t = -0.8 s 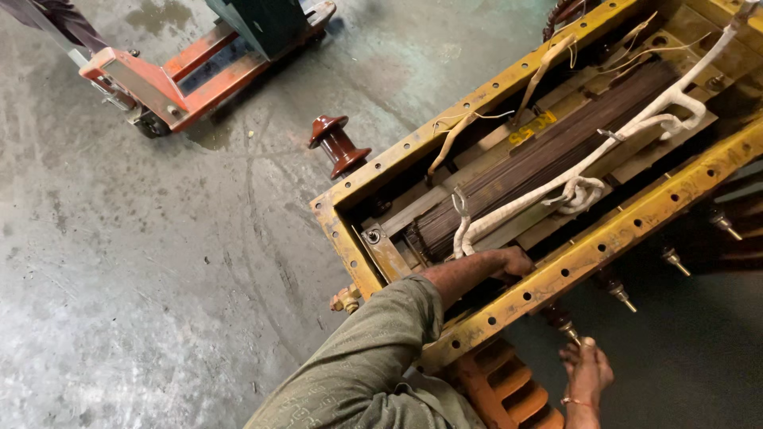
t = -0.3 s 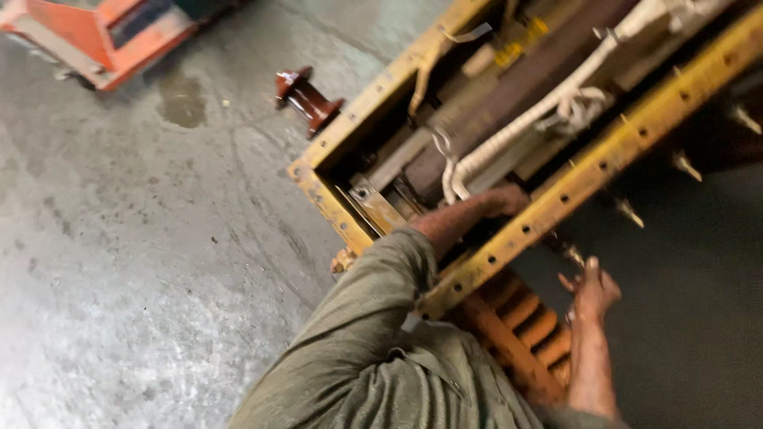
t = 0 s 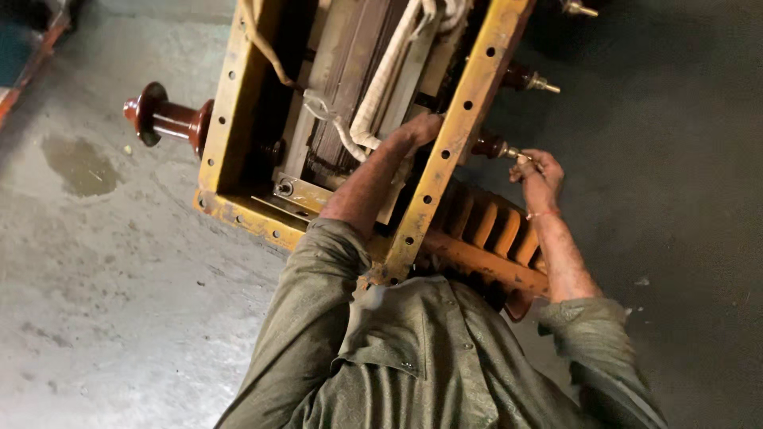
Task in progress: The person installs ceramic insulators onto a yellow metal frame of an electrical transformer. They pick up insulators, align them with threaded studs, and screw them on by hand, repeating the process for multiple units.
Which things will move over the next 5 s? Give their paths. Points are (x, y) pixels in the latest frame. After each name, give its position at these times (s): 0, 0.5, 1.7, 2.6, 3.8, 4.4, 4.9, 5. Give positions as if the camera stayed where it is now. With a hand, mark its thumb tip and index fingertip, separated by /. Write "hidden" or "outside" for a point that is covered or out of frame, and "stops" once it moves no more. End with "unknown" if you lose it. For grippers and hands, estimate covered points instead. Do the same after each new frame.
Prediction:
small brown ceramic insulator with brass stud: (490, 145) (486, 153) (490, 153) (484, 140) (502, 152) (534, 132) hidden hidden
left hand: (447, 119)/(446, 127) (444, 127)/(446, 129) (447, 136)/(451, 141) (416, 119)/(436, 134) (452, 133)/(473, 143) (492, 112)/(492, 123) (495, 119)/(496, 125) (508, 136)/(508, 138)
right hand: (520, 145)/(517, 145) (523, 153)/(519, 176) (519, 160)/(535, 150) (535, 174)/(540, 163) (559, 177)/(553, 174) (522, 148)/(532, 144) (513, 153)/(509, 137) (518, 161)/(515, 147)

